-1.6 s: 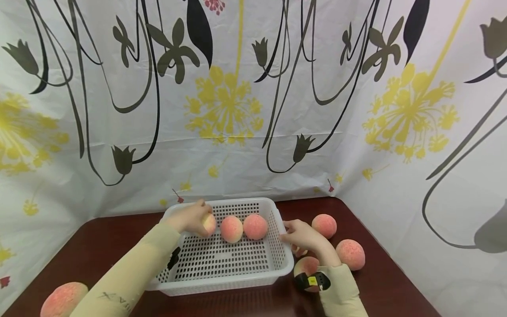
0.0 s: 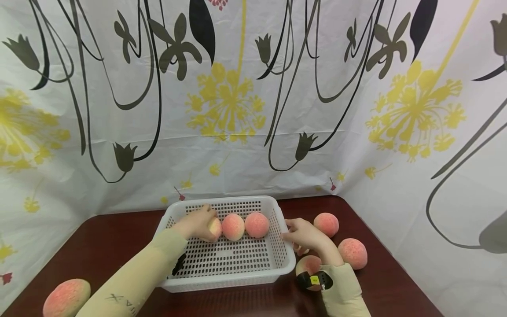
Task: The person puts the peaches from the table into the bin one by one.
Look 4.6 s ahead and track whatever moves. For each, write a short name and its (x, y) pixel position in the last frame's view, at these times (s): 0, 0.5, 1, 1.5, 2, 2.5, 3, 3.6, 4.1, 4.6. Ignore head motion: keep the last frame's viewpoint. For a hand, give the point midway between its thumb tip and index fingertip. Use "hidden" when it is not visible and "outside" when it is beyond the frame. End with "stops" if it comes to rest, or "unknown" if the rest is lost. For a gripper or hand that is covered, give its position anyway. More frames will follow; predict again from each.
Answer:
left hand: (222, 229) (222, 229) (218, 222) (208, 222) (216, 229) (217, 230) (218, 230) (206, 215) (129, 245) unknown

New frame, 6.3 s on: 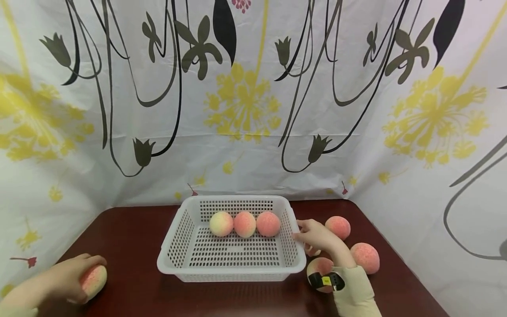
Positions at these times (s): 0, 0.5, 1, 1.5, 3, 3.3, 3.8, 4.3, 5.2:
pink and yellow peach: hidden (97, 263) (108, 246) (124, 228) (202, 222) (200, 228) (198, 233) (198, 234) (199, 238)

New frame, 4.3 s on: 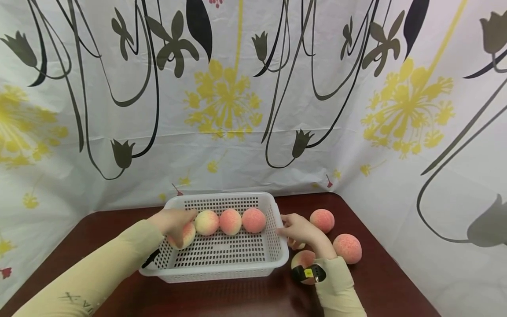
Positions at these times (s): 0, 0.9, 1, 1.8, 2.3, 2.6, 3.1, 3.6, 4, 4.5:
left hand: (191, 235) (190, 241) (189, 241) (191, 235) (180, 227) (168, 220) (157, 220) (163, 220) (163, 226) (164, 227)

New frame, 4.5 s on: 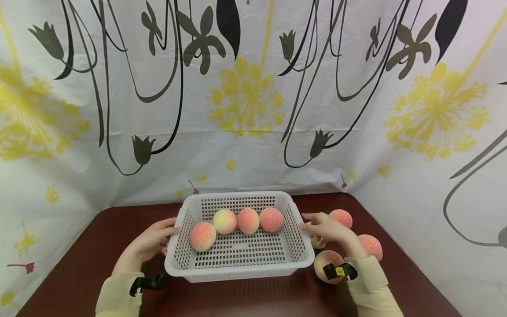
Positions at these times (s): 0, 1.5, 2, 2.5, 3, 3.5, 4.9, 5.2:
pink speckled peach: (368, 249) (367, 249) (368, 248) (369, 247) (364, 236) (347, 221) (267, 229) (257, 232)
right hand: (304, 221) (366, 242) unknown

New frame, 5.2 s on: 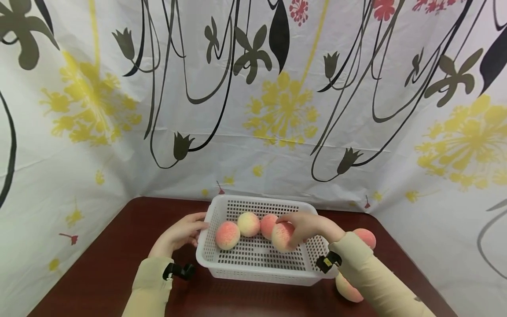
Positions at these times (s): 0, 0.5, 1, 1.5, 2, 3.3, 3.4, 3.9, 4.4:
pink speckled peach: (285, 237) (271, 242) (260, 247) (249, 252) (243, 255) (228, 259) (228, 259) (225, 257) (224, 257)
right hand: (287, 236) (274, 242) (263, 247) (253, 253) (247, 255) (234, 259) (233, 259) (230, 256) (229, 257)

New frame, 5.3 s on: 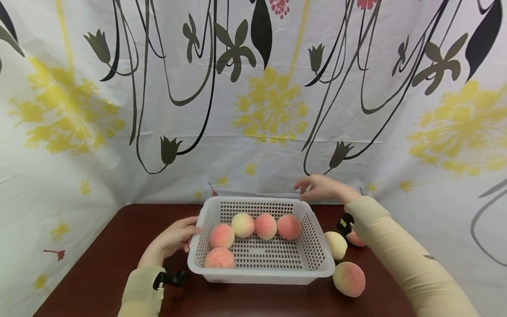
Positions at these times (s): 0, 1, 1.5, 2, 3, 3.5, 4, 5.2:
rosy pink peach: (356, 237) hidden hidden (359, 234) (356, 222) (346, 213) (328, 207) (278, 223)

